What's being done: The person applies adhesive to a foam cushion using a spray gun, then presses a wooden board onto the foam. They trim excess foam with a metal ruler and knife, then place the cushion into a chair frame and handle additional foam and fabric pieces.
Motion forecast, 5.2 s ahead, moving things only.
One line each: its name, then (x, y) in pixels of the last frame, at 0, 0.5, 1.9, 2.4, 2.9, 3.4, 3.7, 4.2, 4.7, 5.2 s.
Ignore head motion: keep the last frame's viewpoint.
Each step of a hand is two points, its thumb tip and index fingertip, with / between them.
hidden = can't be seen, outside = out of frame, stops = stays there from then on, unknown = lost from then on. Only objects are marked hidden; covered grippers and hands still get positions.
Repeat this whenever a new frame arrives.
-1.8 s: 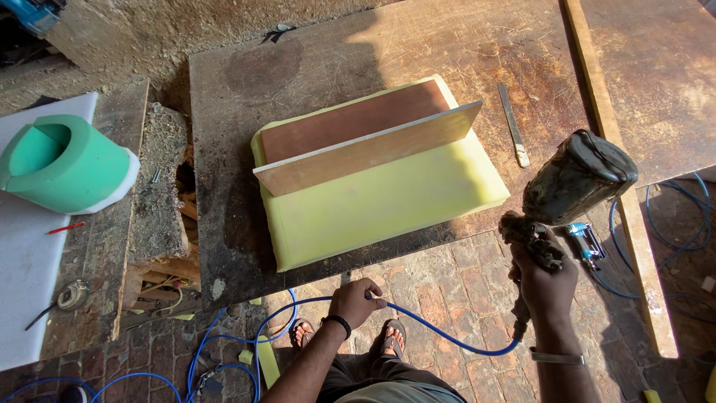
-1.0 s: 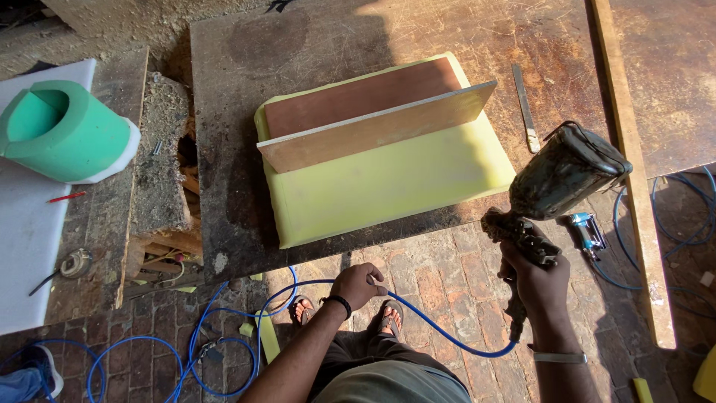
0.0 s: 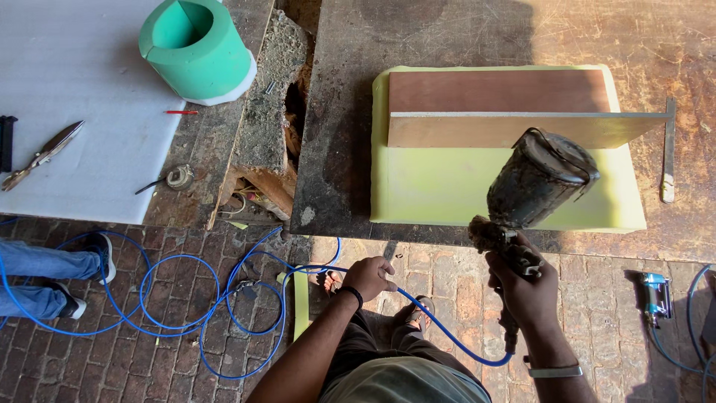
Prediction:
metal spray gun: (517, 217) (498, 194) (247, 95) (236, 86) stops
blue air hose: (425, 310) (399, 295) (249, 202) (238, 188) (243, 208) stops
yellow foam cushion with plywood boards: (501, 146) (501, 146) (501, 146) (501, 146) (501, 146) (501, 146) (480, 152) stops
left hand: (395, 290)/(389, 275) (370, 271)/(367, 258) (239, 215)/(242, 214) (247, 202)/(249, 201) (277, 141)/(290, 151) (470, 97)/(442, 122) (459, 119)/(457, 133) (467, 168)/(450, 167) (467, 176)/(446, 159) (473, 180)/(418, 149)
right hand: (491, 257)/(509, 229) (470, 228)/(483, 204) (244, 126)/(267, 108) (227, 125)/(264, 108) (317, 148)/(317, 144) (538, 82)/(536, 111) (526, 98)/(528, 131) (529, 150)/(528, 159) (482, 174)/(481, 158) (460, 165)/(520, 149)

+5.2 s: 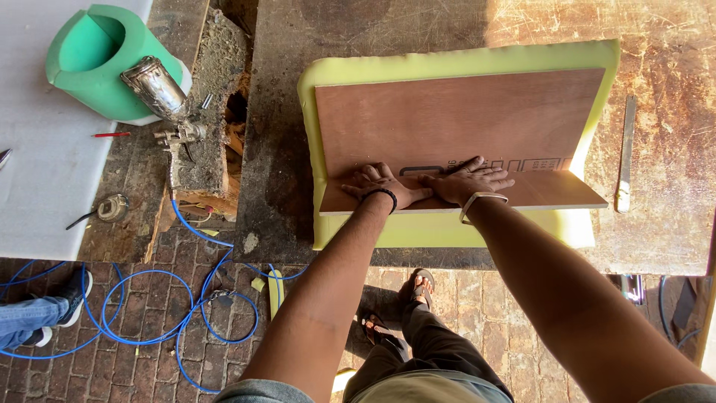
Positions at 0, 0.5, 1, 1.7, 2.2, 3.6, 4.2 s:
yellow foam cushion with plywood boards: (450, 151) (465, 150) (469, 151) (466, 161) (436, 162) (394, 195) (405, 150)
left hand: (432, 196)/(377, 162) (431, 203)/(378, 160) (432, 208)/(390, 172) (422, 215)/(389, 174) (424, 213)/(391, 180) (464, 190)/(428, 182) (445, 186)/(421, 176)
right hand: (419, 178)/(484, 158) (422, 178)/(485, 158) (422, 180)/(486, 160) (421, 186)/(483, 168) (427, 194)/(485, 172) (490, 203)/(497, 200) (488, 194)/(494, 180)

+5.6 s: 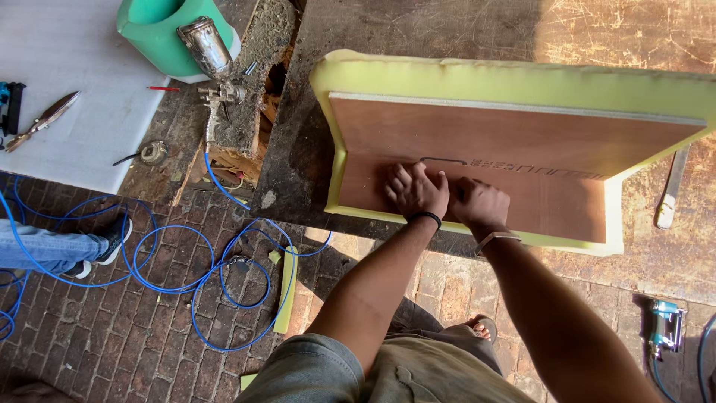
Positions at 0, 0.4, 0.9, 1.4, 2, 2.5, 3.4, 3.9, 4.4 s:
yellow foam cushion with plywood boards: (492, 151) (492, 149) (494, 161) (491, 188) (497, 160) (481, 153) (470, 139) (477, 128) (483, 131)
left hand: (439, 173)/(417, 166) (398, 168)/(387, 170) (392, 173)/(385, 178) (391, 182)/(384, 176) (362, 144)/(359, 149) (347, 89)/(355, 62) (376, 85)/(364, 66) (383, 79)/(385, 44) (404, 105)/(401, 55)
right hand: (453, 190)/(458, 191) (402, 180)/(409, 191) (392, 187)/(400, 191) (391, 200)/(397, 198) (407, 197)/(414, 196) (407, 201)/(413, 200) (382, 83)/(387, 81) (393, 86)/(402, 61) (421, 96)/(427, 63)

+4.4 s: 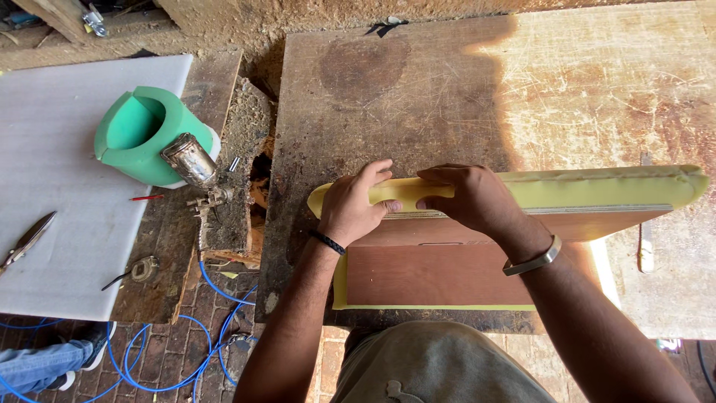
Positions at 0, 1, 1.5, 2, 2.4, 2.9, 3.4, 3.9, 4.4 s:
yellow foam cushion with plywood boards: (481, 229) (488, 242) (488, 242) (496, 239) (500, 239) (495, 239) (488, 232) (502, 230) (496, 235)
left hand: (400, 207)/(391, 165) (437, 197)/(437, 175) (472, 190)/(469, 189) (477, 187)/(468, 173) (499, 192)/(492, 152) (509, 194)/(494, 154) (507, 197)/(500, 169) (512, 188)/(503, 184) (540, 180)/(528, 182)
right hand: (419, 205)/(418, 174) (445, 202)/(450, 195) (544, 209)/(562, 173) (577, 207)/(596, 177) (574, 204)/(589, 180) (518, 192)/(517, 190) (534, 195)/(538, 185) (559, 196)/(556, 170) (592, 191)/(595, 167)

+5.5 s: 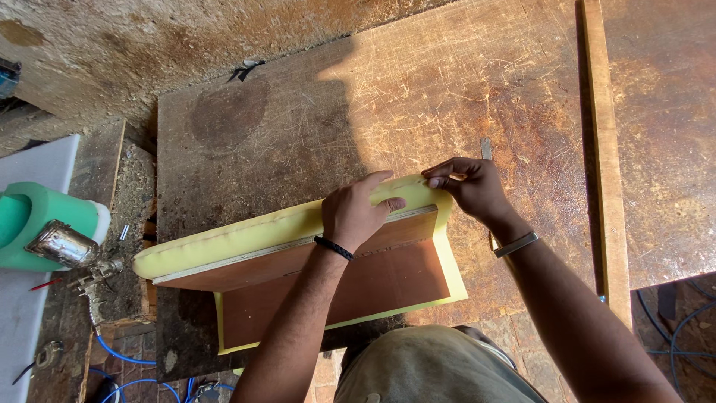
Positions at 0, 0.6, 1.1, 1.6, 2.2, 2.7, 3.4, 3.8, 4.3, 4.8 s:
yellow foam cushion with plywood boards: (319, 260) (318, 252) (316, 245) (273, 255) (261, 263) (277, 260) (262, 278) (308, 263) (322, 256) (332, 276)
long flat metal blade: (487, 151) (487, 151) (487, 151) (487, 151) (487, 151) (487, 151) (487, 151) (487, 151) (486, 191) (470, 262)
left hand: (403, 200)/(389, 176) (391, 185)/(376, 164) (299, 205)/(267, 177) (155, 226)/(148, 209) (189, 232)/(186, 213) (197, 232)/(203, 225) (174, 257)/(148, 231) (259, 261)/(229, 221) (295, 258)/(271, 210) (286, 268)/(283, 224)
right hand: (429, 182)/(425, 172) (431, 168)/(424, 164) (338, 191)/(346, 167) (211, 245)/(204, 200) (229, 234)/(226, 204) (235, 234)/(233, 203) (224, 252)/(209, 214) (452, 254)/(471, 242) (482, 233)/(499, 225) (463, 294)/(466, 291)

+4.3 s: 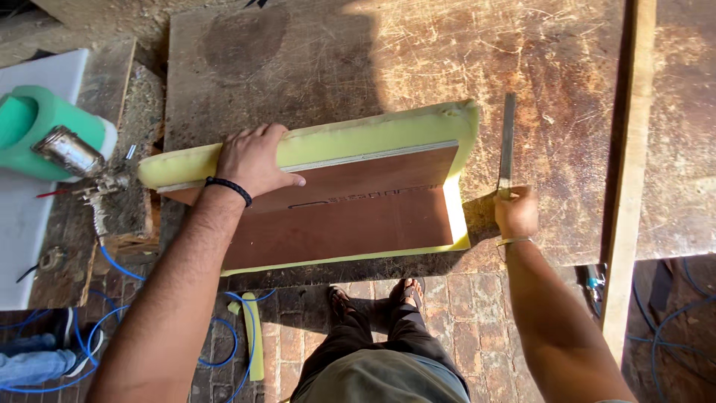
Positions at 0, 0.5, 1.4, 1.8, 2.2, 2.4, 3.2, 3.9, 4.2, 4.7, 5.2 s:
yellow foam cushion with plywood boards: (330, 188) (338, 210) (348, 217) (331, 208) (324, 196) (323, 195) (328, 204) (327, 215) (319, 237) (317, 229) (329, 220)
long flat metal blade: (507, 146) (482, 214) (507, 342) (388, 143) (320, 58) (318, 49) (309, 133) (292, 248) (302, 290) (319, 229) (322, 173)
left hand: (303, 185)/(283, 133) (293, 195)/(294, 151) (316, 216)/(272, 203) (310, 192)/(272, 145) (296, 197)/(263, 179) (296, 198)/(261, 179) (291, 181)/(276, 162) (283, 219)/(272, 186) (257, 250)/(274, 223) (260, 264)/(255, 229) (259, 199)/(298, 185)
right hand: (494, 192)/(513, 186) (465, 250)/(469, 248) (461, 357)/(464, 350) (405, 213)/(392, 219) (327, 105)/(334, 87) (325, 95)/(332, 79) (304, 194)/(319, 169) (290, 310)/(304, 281) (304, 360)/(322, 325) (308, 270)/(302, 268) (313, 218)/(307, 222)

